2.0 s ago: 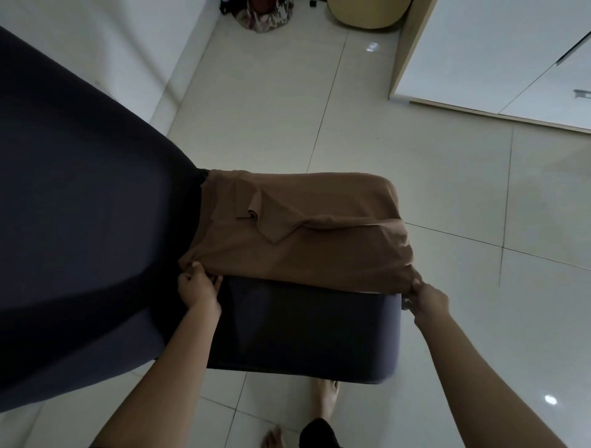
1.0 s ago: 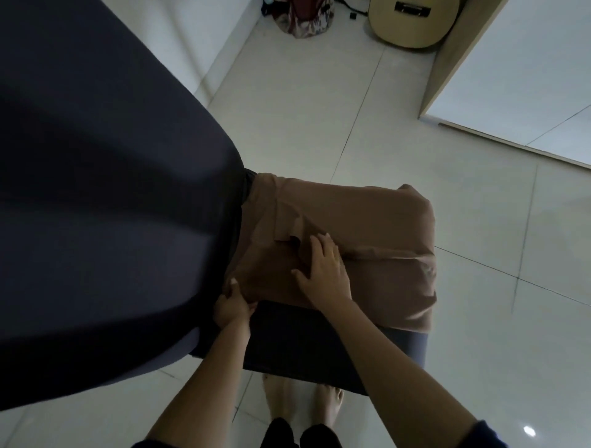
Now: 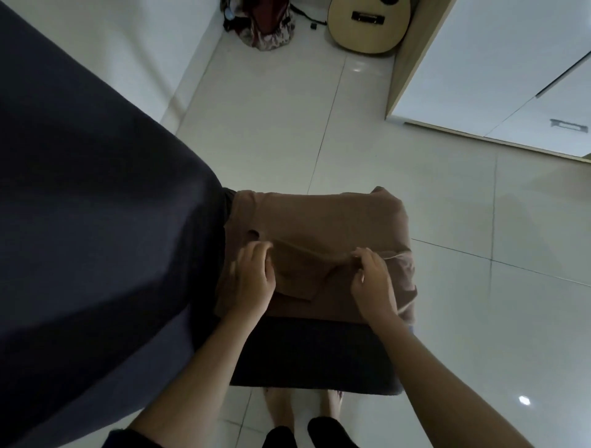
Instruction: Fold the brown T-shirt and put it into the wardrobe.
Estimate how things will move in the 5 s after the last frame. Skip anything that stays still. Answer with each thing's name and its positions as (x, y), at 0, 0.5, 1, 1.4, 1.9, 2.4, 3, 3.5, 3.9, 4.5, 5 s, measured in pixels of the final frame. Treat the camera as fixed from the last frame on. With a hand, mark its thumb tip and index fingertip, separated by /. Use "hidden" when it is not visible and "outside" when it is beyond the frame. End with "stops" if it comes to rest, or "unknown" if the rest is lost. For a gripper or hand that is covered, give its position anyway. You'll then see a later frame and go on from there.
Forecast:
brown T-shirt: (316, 257) (322, 252) (325, 254) (329, 253) (334, 241) (335, 230) (327, 238) (337, 246) (336, 260) stops
left hand: (266, 260)/(269, 250) (291, 242)/(288, 241) (282, 242)/(278, 238) (306, 214)/(295, 211) (352, 185)/(353, 188) (346, 190)/(341, 189) (306, 175)/(305, 168) (282, 184)/(282, 177) (282, 247)/(282, 219) (266, 271)/(277, 253) (251, 283)/(265, 264)
right hand: (363, 275)/(353, 254) (407, 260)/(402, 252) (427, 268)/(419, 264) (414, 232)/(414, 223) (381, 192)/(372, 181) (382, 184)/(387, 186) (429, 211)/(426, 213) (464, 205)/(459, 210) (480, 259)/(473, 251) (470, 290)/(469, 285) (383, 259)/(383, 243)

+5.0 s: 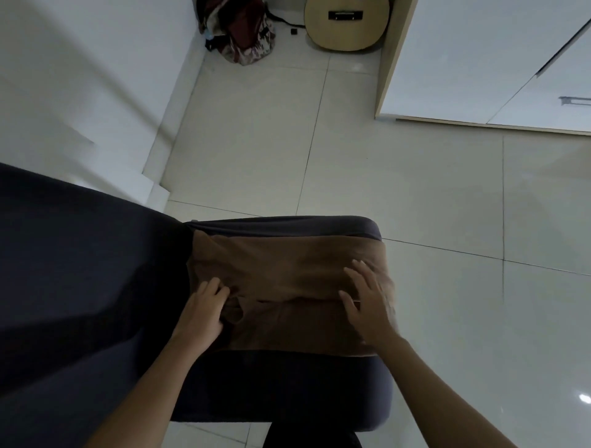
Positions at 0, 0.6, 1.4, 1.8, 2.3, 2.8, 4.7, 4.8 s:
brown T-shirt: (291, 294) (279, 298) (278, 296) (282, 293) (283, 298) (282, 295) (277, 285) (263, 289)
left hand: (210, 322)/(224, 301) (200, 332)/(223, 316) (209, 266)/(210, 266) (233, 290)/(233, 269) (360, 292)/(361, 270) (407, 291)/(396, 277) (236, 241)/(287, 233) (207, 253)/(240, 246)
right hand: (340, 289)/(344, 270) (255, 332)/(249, 333) (272, 279)/(274, 275) (280, 289)/(292, 266) (387, 293)/(391, 285) (395, 316)/(378, 322) (265, 260)/(279, 227) (222, 277)/(237, 242)

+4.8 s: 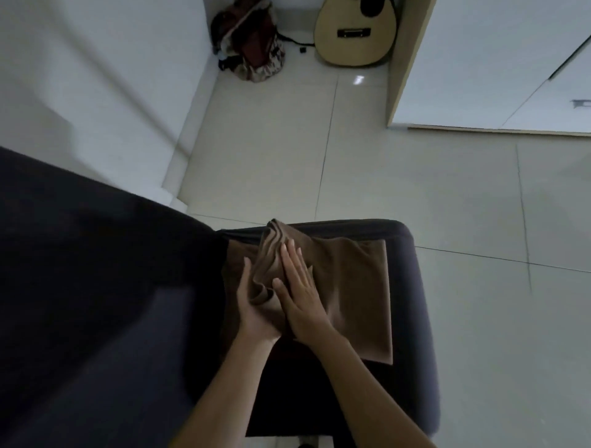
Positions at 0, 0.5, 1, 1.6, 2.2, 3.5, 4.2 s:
brown T-shirt: (312, 291) (295, 304) (297, 301) (297, 299) (293, 298) (330, 235) hidden
left hand: (254, 256)/(288, 247) (235, 311)/(235, 281) (261, 254)/(261, 232) (280, 270)/(291, 253) (275, 297)/(264, 277) (280, 219)/(274, 225) unknown
right hand: (271, 279)/(283, 245) (245, 306)/(239, 280) (337, 256)/(333, 241) (321, 264)/(317, 247) (313, 300)/(319, 272) (292, 322)/(282, 309) unknown

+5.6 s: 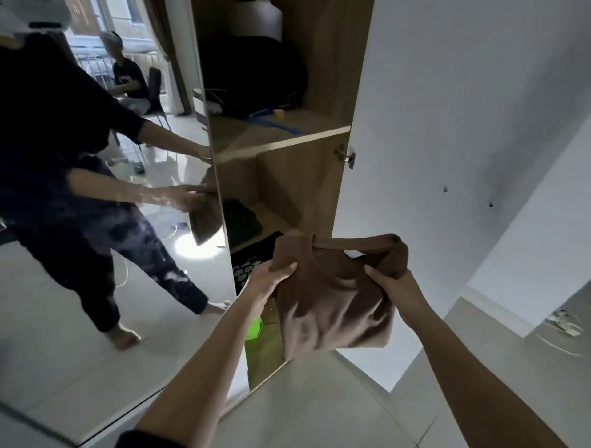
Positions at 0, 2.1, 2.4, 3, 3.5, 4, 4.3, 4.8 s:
brown T-shirt: (337, 294) (263, 253) (265, 256) (279, 248) (279, 248) hidden hidden hidden
white wardrobe door: (452, 166) (452, 166) (452, 166) (452, 166) (452, 166) (452, 166) (452, 166) (485, 30)
left hand: (299, 266)/(298, 265) (244, 277)/(227, 268) (254, 261)/(237, 260) (260, 254)/(246, 249) (310, 206)/(296, 198) (524, 63)/(514, 49) outside outside
right hand: (362, 265)/(366, 263) (289, 244)/(291, 233) (273, 256)/(270, 249) (291, 249)/(288, 242) (348, 209)/(345, 196) (560, 106)/(550, 95) outside (584, 106)/(540, 121)

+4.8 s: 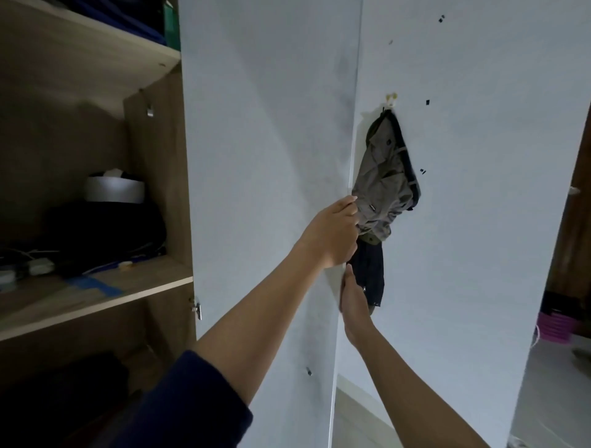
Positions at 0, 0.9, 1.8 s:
white wardrobe door: (268, 203) (180, 216) (148, 192)
left hand: (354, 240)/(343, 236) (14, 251)/(26, 244) outside
right hand: (347, 267)/(325, 278) (50, 317)/(64, 292) outside

